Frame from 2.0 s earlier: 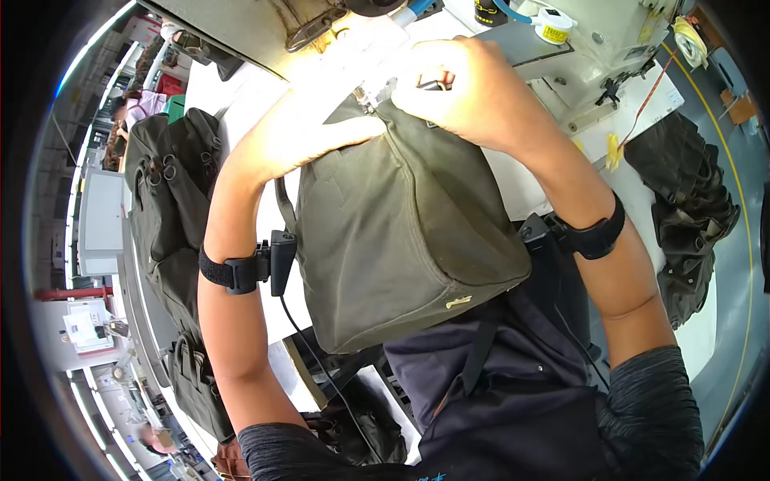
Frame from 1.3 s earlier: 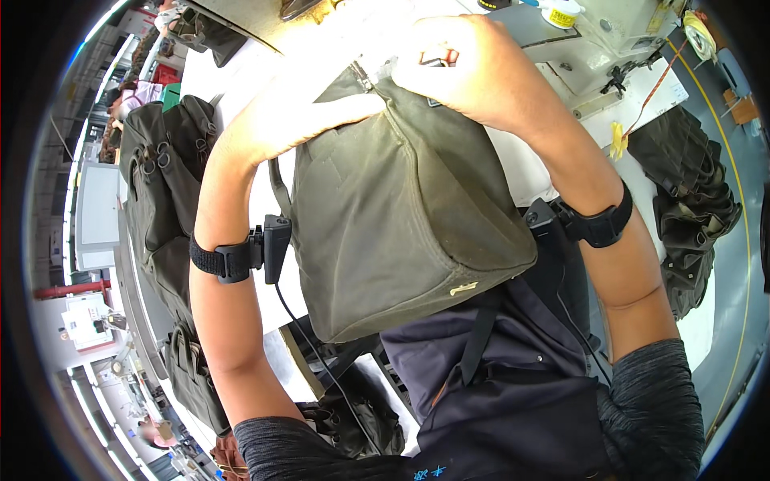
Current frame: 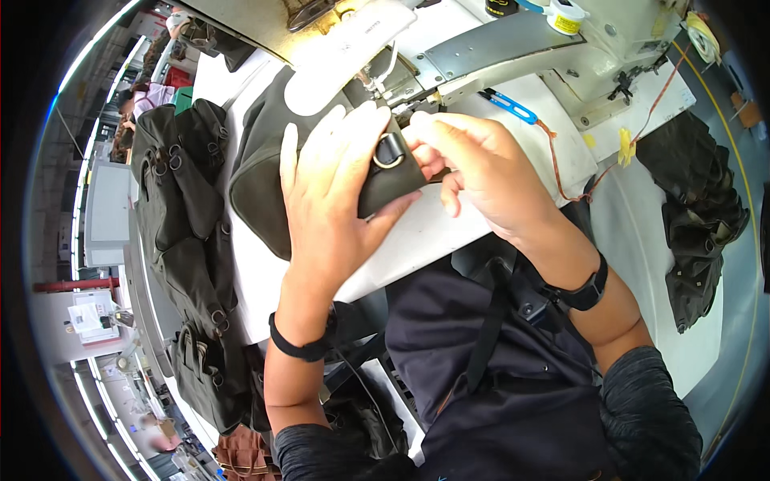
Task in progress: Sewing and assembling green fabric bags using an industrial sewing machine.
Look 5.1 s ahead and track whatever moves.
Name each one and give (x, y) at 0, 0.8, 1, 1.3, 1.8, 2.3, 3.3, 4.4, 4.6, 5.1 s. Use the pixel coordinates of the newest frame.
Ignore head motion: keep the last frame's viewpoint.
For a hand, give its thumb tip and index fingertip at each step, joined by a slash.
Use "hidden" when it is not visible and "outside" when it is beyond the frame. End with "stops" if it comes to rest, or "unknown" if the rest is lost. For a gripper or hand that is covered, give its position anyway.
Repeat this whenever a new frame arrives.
olive green fabric bag with handles and zipper: (315, 166) (318, 165) (318, 167) (317, 163) (305, 155) (317, 155) (320, 150) (320, 147) (308, 139) (300, 127)
left hand: (396, 197)/(382, 121) (394, 186)/(379, 117) (413, 197)/(384, 125) (413, 187)/(364, 131) (395, 156)/(370, 135) (380, 134)/(370, 129) (399, 179)/(393, 131) (386, 176)/(383, 123) (380, 176)/(380, 119) (366, 164)/(382, 111)
right hand: (425, 123)/(401, 148) (406, 108)/(409, 147) (415, 111)/(391, 125) (420, 119)/(393, 127) (422, 139)/(405, 138) (410, 156)/(405, 162) (417, 137)/(401, 127) (412, 130)/(410, 151) (409, 120)/(394, 129) (438, 70)/(446, 96)

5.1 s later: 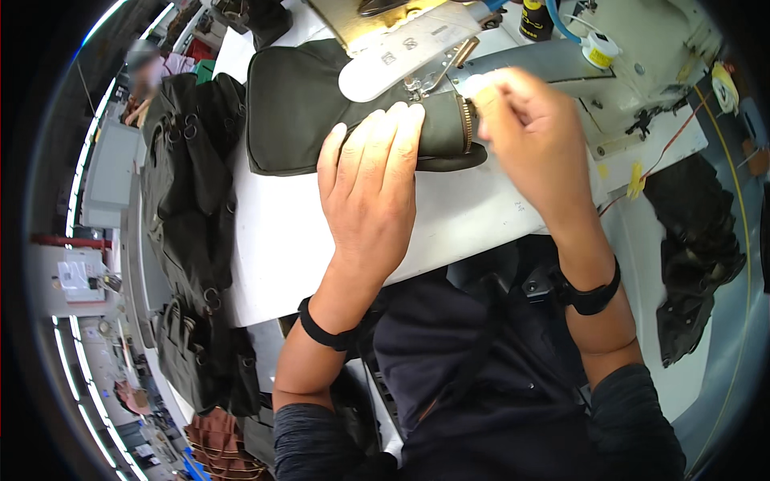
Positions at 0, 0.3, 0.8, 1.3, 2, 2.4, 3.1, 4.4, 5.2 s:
olive green fabric bag with handles and zipper: (331, 114) (329, 106) (332, 118) (332, 120) (331, 111) (329, 109) (320, 82) (442, 66) (416, 92)
left hand: (390, 162)/(417, 111) (390, 150)/(411, 112) (410, 162)/(415, 114) (399, 168)/(418, 113) (400, 174)/(421, 117) (399, 177)/(421, 115) (441, 152)/(396, 88) (404, 120)/(396, 107) (409, 144)/(415, 128)
right hand: (478, 82)/(479, 108) (471, 61)/(468, 87) (441, 91)/(453, 89) (442, 87)/(450, 87) (444, 88)/(454, 87) (446, 86)/(455, 86) (455, 116)/(460, 110) (448, 77)/(456, 75) (438, 137)/(421, 124)

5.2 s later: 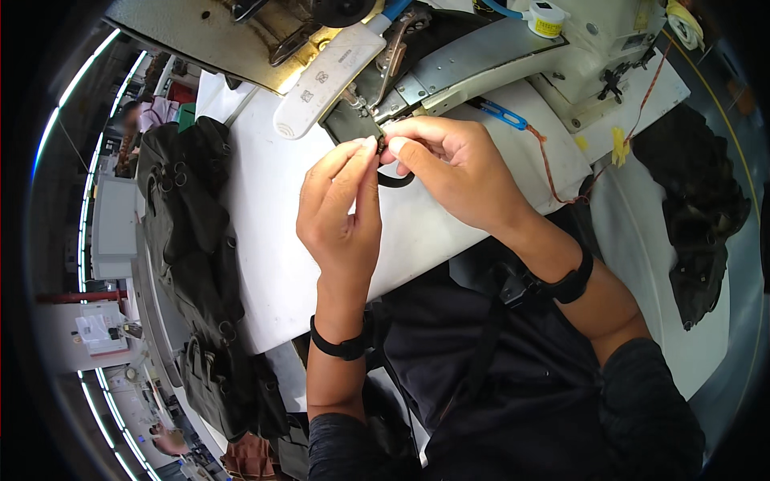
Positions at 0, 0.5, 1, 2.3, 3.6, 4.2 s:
olive green fabric bag with handles and zipper: (367, 108) (358, 108) (361, 108) (353, 109) (352, 112) (355, 118)
left hand: (372, 159)/(371, 143) (369, 150)/(367, 132) (355, 143)/(351, 130) (345, 136)/(350, 126) (361, 157)/(365, 137) (364, 161)/(365, 140)
right hand: (396, 147)/(381, 137) (383, 145)/(377, 153) (379, 148)/(375, 155) (387, 146)/(399, 161) (381, 149)/(373, 154) (383, 156)/(374, 153)

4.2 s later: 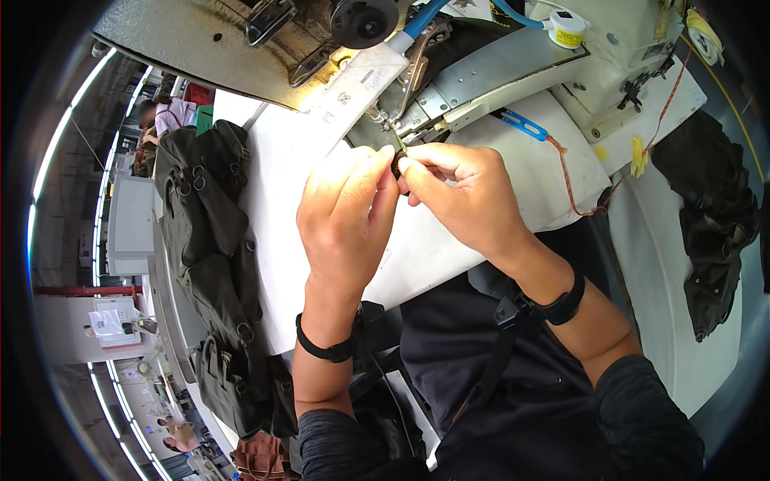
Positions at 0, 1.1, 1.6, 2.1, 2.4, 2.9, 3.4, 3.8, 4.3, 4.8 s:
left hand: (385, 172)/(386, 153) (401, 170)/(380, 146) (394, 167)/(394, 154) (391, 176)/(389, 154) (382, 176)/(380, 156) (302, 156)/(292, 148) (371, 162)/(370, 145) (359, 154)/(375, 143) (375, 162)/(387, 143) (379, 180)/(392, 144)
right hand: (404, 168)/(395, 165) (416, 156)/(401, 152) (417, 164)/(403, 160) (409, 165)/(396, 165) (406, 168)/(414, 184) (398, 166)/(409, 182) (398, 163)/(392, 170) (394, 163)/(389, 177) (392, 160)/(380, 166) (400, 166)/(386, 163)

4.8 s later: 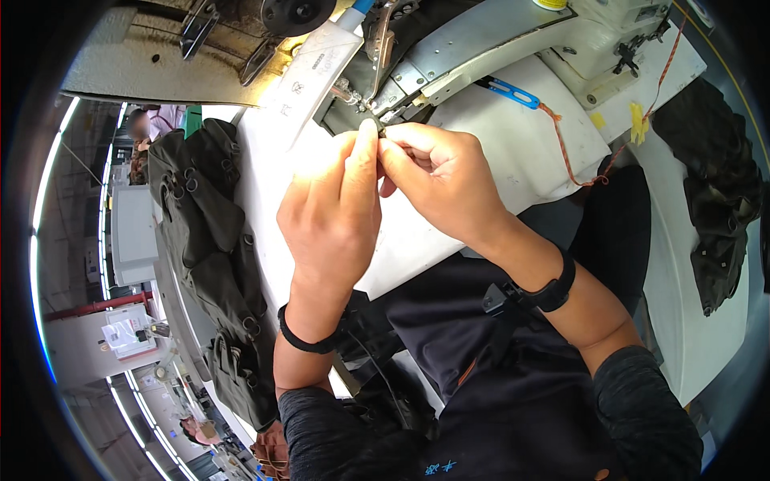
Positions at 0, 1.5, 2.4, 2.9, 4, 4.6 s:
olive green fabric bag with handles and zipper: (351, 111) (369, 114) (362, 112) (368, 104) (298, 113) (277, 176)
left hand: (362, 164)/(370, 125) (369, 148)/(363, 134) (365, 133)/(359, 120) (362, 125)/(355, 115) (326, 145)/(332, 105) (246, 226)/(230, 195)
right hand: (381, 147)/(368, 145) (383, 131)/(380, 144) (404, 122)/(376, 130) (372, 78)/(387, 102) (397, 90)/(391, 98) (431, 141)/(410, 115)

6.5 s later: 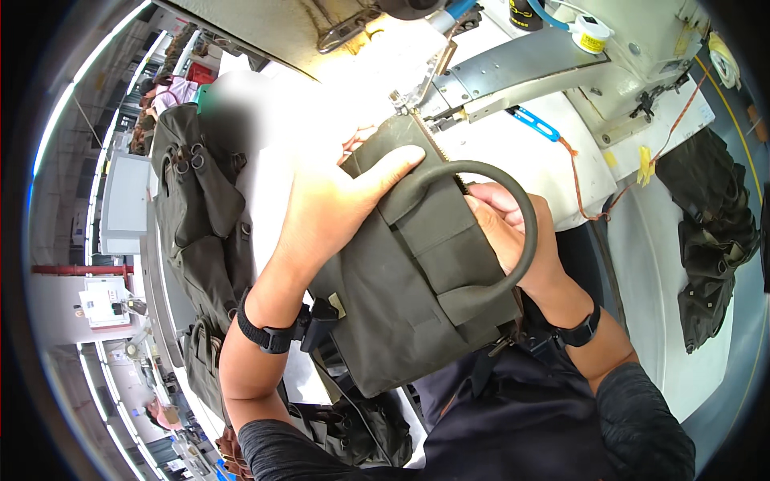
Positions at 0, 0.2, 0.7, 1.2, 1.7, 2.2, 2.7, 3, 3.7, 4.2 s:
olive green fabric bag with handles and zipper: (409, 259) (404, 252) (390, 244) (391, 245) (385, 235) (394, 245) (408, 257) (404, 277) (407, 265) (413, 250)
left hand: (410, 163)/(391, 128) (409, 148)/(396, 122) (338, 143)/(328, 150) (338, 140)/(328, 154) (335, 132)/(322, 141) (468, 336)/(467, 312) (473, 302)/(466, 286) (477, 292)/(473, 285) (459, 295)/(469, 295) (446, 320)/(452, 306)
right hand: (463, 204)/(455, 199) (462, 195)/(447, 186) (454, 221)/(443, 224) (460, 207)/(463, 220) (474, 185)/(460, 183) (512, 266)/(518, 264) (501, 266)/(485, 271) (484, 270)/(485, 287) (482, 269)/(482, 297) (473, 269)/(475, 294)

